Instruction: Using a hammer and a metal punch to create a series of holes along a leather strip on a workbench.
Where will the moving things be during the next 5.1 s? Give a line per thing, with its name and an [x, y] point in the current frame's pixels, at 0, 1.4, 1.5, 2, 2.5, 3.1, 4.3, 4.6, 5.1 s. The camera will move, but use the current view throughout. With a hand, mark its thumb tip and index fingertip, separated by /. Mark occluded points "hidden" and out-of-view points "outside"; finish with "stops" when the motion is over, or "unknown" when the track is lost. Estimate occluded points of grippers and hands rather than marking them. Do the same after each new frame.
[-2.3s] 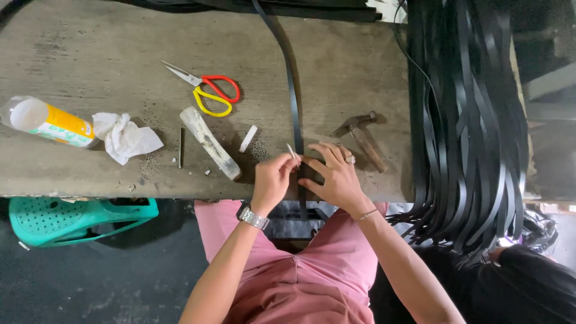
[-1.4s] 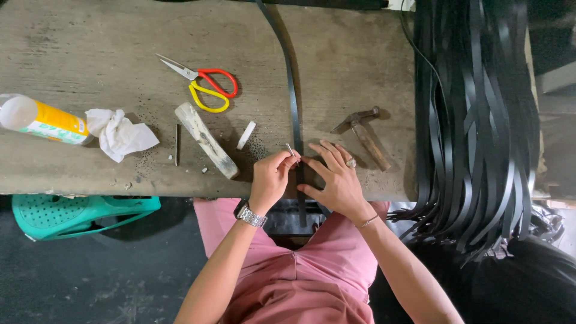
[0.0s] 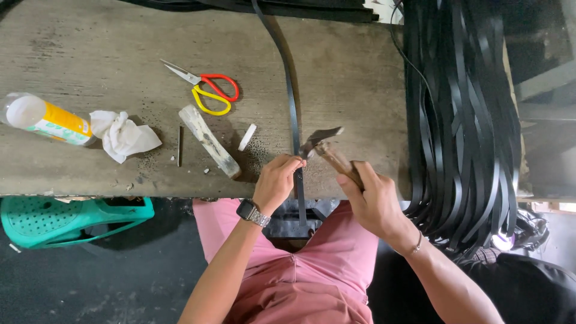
wooden-handled hammer: [337, 162] [361, 136] [361, 136] [361, 136] [363, 138] [334, 164] [350, 144] stops
thin silver metal punch: [301, 161] [293, 155] [293, 155] [295, 155] [299, 160] [302, 161] [281, 148] [291, 154] [294, 154]
left hand: [299, 163]/[303, 165] [296, 158]/[300, 163] [295, 158]/[299, 163] [296, 158]/[301, 162] [298, 162]/[303, 164] [301, 164]/[303, 165] [281, 148]/[288, 154] [293, 155]/[297, 160] [294, 156]/[299, 160]
right hand: [341, 177]/[348, 179] [297, 189]/[304, 162] [297, 189]/[303, 161] [297, 189]/[305, 162] [361, 154]/[377, 147] [336, 181]/[347, 186] [298, 178]/[304, 162] [298, 183]/[306, 166] [300, 183]/[304, 164]

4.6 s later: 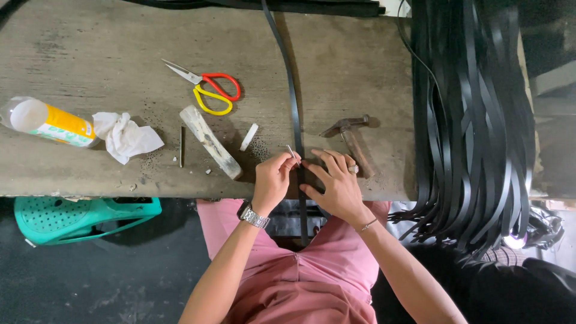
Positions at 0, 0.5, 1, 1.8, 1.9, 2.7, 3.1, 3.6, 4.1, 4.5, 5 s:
wooden-handled hammer: [354, 144] [354, 144] [354, 144] [356, 148] [346, 161] [363, 142] [368, 139] stops
thin silver metal punch: [293, 155] [296, 155] [297, 155] [302, 161] [303, 160] [305, 162] [303, 159] [286, 152] [295, 155] [296, 157] [301, 160]
right hand: [301, 184]/[309, 167] [303, 184]/[307, 165] [303, 186]/[307, 163] [356, 156]/[361, 169] [345, 175]/[352, 180] [362, 156]/[373, 151] [328, 166]/[332, 147] [301, 183]/[305, 164] [301, 187]/[306, 166] [301, 187]/[310, 169] [365, 147]/[375, 146]

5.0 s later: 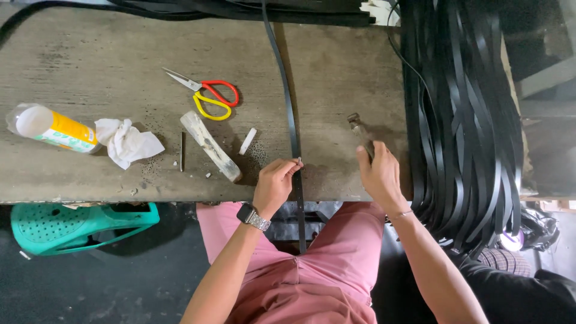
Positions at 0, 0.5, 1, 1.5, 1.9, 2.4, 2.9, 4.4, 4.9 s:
wooden-handled hammer: [364, 140] [333, 163] [348, 150] [361, 138] [361, 138] [361, 138] [361, 138] [348, 162] [360, 139]
thin silver metal punch: [299, 161] [301, 162] [299, 163] [301, 163] [286, 155] [291, 157] [292, 157] [300, 161] [299, 160]
left hand: [298, 165]/[302, 167] [296, 165]/[303, 167] [296, 164]/[302, 166] [298, 164]/[302, 167] [288, 157]/[291, 159] [292, 158]/[297, 162] [291, 159]/[298, 162] [293, 162]/[303, 166] [292, 162]/[302, 166]
right hand: [360, 148]/[369, 147] [331, 174]/[343, 174] [348, 160]/[352, 161] [297, 177]/[302, 158] [296, 185]/[301, 163] [295, 186]/[302, 163] [296, 186]/[301, 162] [343, 178]/[349, 178] [361, 151]/[369, 134]

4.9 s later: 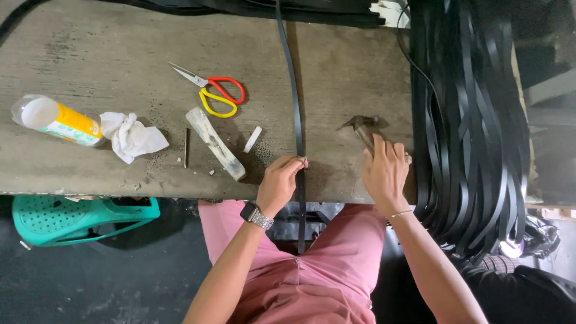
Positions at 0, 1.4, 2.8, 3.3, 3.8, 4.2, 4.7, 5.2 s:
wooden-handled hammer: [367, 141] [368, 142] [357, 158] [362, 142] stops
thin silver metal punch: [304, 160] [295, 155] [303, 161] [304, 162] [296, 155] [289, 152] [294, 154] [296, 155]
left hand: [297, 163]/[308, 166] [296, 156]/[301, 161] [296, 165]/[305, 167] [296, 165]/[305, 167] [295, 158]/[302, 163] [290, 152]/[296, 159] [293, 156]/[300, 160] [292, 160]/[302, 162]
right hand: [367, 153]/[376, 136] [302, 188]/[306, 164] [355, 176]/[360, 173] [359, 151]/[370, 139] [297, 178]/[303, 157] [296, 185]/[304, 163] [296, 186]/[304, 163] [300, 182]/[311, 162]

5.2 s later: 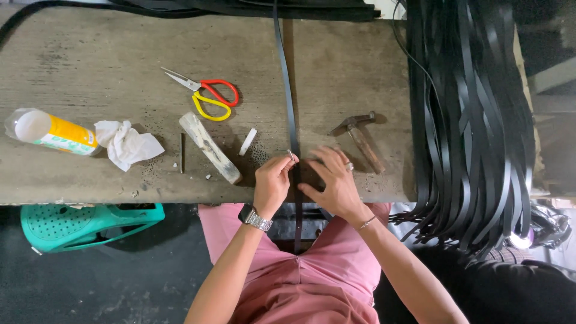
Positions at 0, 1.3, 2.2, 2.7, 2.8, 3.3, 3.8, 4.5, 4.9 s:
wooden-handled hammer: [362, 140] [331, 157] [355, 141] [355, 141] [355, 141] [355, 141] [356, 140] [351, 161] [354, 136]
thin silver metal punch: [292, 157] [299, 159] [276, 149] [288, 153] [289, 153] [290, 154] [295, 154] stops
left hand: [288, 161]/[298, 163] [291, 164]/[301, 165] [277, 150]/[286, 154] [289, 155]/[296, 158] [288, 156]/[295, 159] [287, 157]/[296, 160] [291, 159]/[300, 162] [291, 160]/[299, 163] [287, 163]/[298, 164]
right hand: [296, 183]/[306, 162] [335, 171]/[348, 182] [294, 183]/[297, 159] [292, 188]/[299, 161] [293, 188]/[299, 162] [292, 189]/[299, 162] [358, 148]/[367, 145] [348, 180]/[357, 154] [354, 152]/[365, 137]

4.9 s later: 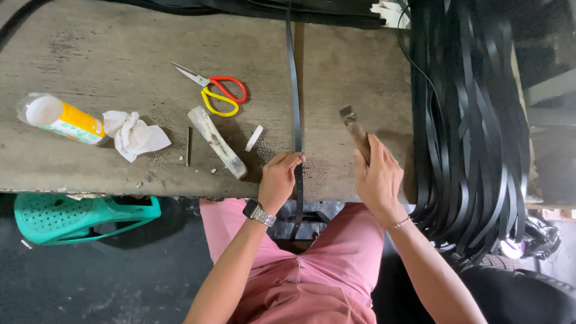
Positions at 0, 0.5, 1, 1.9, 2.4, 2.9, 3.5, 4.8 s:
wooden-handled hammer: [359, 137] [364, 138] [364, 138] [364, 138] [363, 138] [326, 156] [341, 148] [361, 141]
thin silver metal punch: [301, 157] [301, 153] [287, 147] [294, 149] [298, 150] [300, 154] [300, 155] [300, 221]
left hand: [292, 161]/[303, 162] [298, 157]/[304, 161] [289, 148]/[295, 149] [293, 151]/[300, 154] [293, 153]/[301, 158] [296, 155]/[301, 160] [292, 158]/[301, 159] [297, 232]/[301, 241]
right hand: [359, 152]/[369, 137] [294, 177]/[303, 153] [293, 184]/[301, 156] [293, 185]/[301, 157] [362, 153]/[375, 144] [327, 172]/[336, 171] [343, 163]/[346, 172] [322, 168]/[313, 143]

